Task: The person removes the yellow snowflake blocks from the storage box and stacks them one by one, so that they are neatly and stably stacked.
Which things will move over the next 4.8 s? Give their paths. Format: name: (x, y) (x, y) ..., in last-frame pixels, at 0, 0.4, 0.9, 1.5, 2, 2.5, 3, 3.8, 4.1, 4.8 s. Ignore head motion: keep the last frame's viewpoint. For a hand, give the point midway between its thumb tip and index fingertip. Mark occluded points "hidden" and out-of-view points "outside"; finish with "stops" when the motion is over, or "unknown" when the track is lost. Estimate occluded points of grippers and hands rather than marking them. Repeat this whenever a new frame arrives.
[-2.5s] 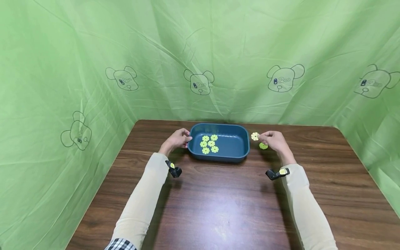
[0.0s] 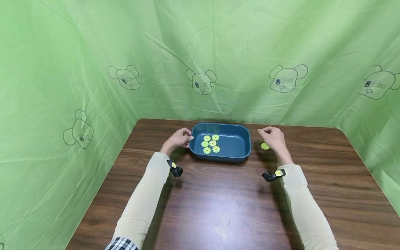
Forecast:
yellow snowflake block: (216, 149) (216, 149) (216, 149) (216, 149) (216, 149) (216, 149) (219, 148) (223, 139) (226, 136) (242, 133)
right hand: (260, 131) (249, 129) (233, 132) (221, 141) (217, 147) (217, 150) (222, 150) (225, 139) (230, 136) (245, 134)

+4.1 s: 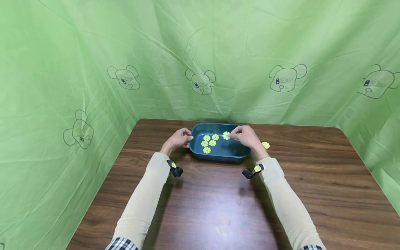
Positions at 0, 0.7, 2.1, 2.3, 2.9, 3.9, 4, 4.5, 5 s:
yellow snowflake block: (226, 135) (241, 133) (264, 139) (266, 143) stops
right hand: (230, 136) (245, 133) (269, 140) (270, 143) (270, 145) (265, 136) (264, 135) (252, 133) (238, 134)

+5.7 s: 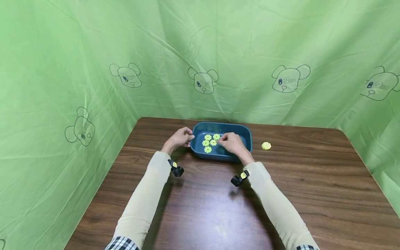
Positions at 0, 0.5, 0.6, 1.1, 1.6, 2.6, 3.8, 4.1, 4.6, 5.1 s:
yellow snowflake block: (208, 149) (208, 149) (208, 149) (208, 149) (208, 149) (214, 141) (233, 132) (239, 131) (247, 133) (255, 135)
right hand: (218, 143) (211, 147) (211, 148) (209, 149) (212, 151) (216, 142) (237, 132) (243, 132) (251, 134) (259, 136)

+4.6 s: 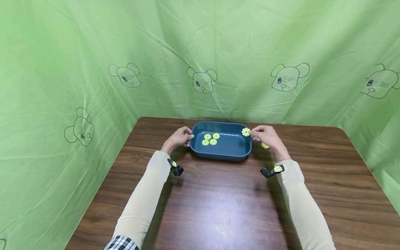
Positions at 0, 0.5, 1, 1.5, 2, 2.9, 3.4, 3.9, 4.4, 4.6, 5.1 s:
yellow snowflake block: (246, 132) (255, 134) (263, 138) (267, 143) stops
right hand: (250, 133) (259, 135) (268, 139) (271, 145) (271, 145) (270, 137) (259, 132) (245, 128) (229, 132) (225, 133) (219, 137)

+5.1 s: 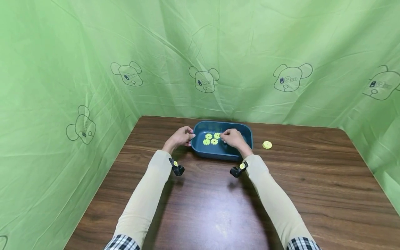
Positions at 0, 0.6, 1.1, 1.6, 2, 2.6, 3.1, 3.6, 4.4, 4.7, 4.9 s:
yellow snowflake block: (214, 142) (214, 142) (214, 142) (217, 144) (218, 143) (221, 137) (229, 133) (241, 133) (255, 133) (260, 135) (263, 137)
right hand: (220, 137) (215, 141) (214, 141) (219, 146) (221, 144) (224, 137) (234, 134) (245, 134) (260, 135) (265, 137) (267, 138)

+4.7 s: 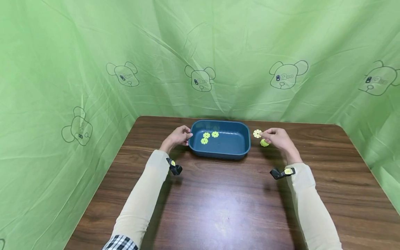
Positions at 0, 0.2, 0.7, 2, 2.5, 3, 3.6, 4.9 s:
yellow snowflake block: (258, 133) (260, 135) (265, 140) stops
right hand: (262, 135) (265, 136) (270, 141) (269, 137) (262, 131) (247, 130) (228, 132) (208, 140)

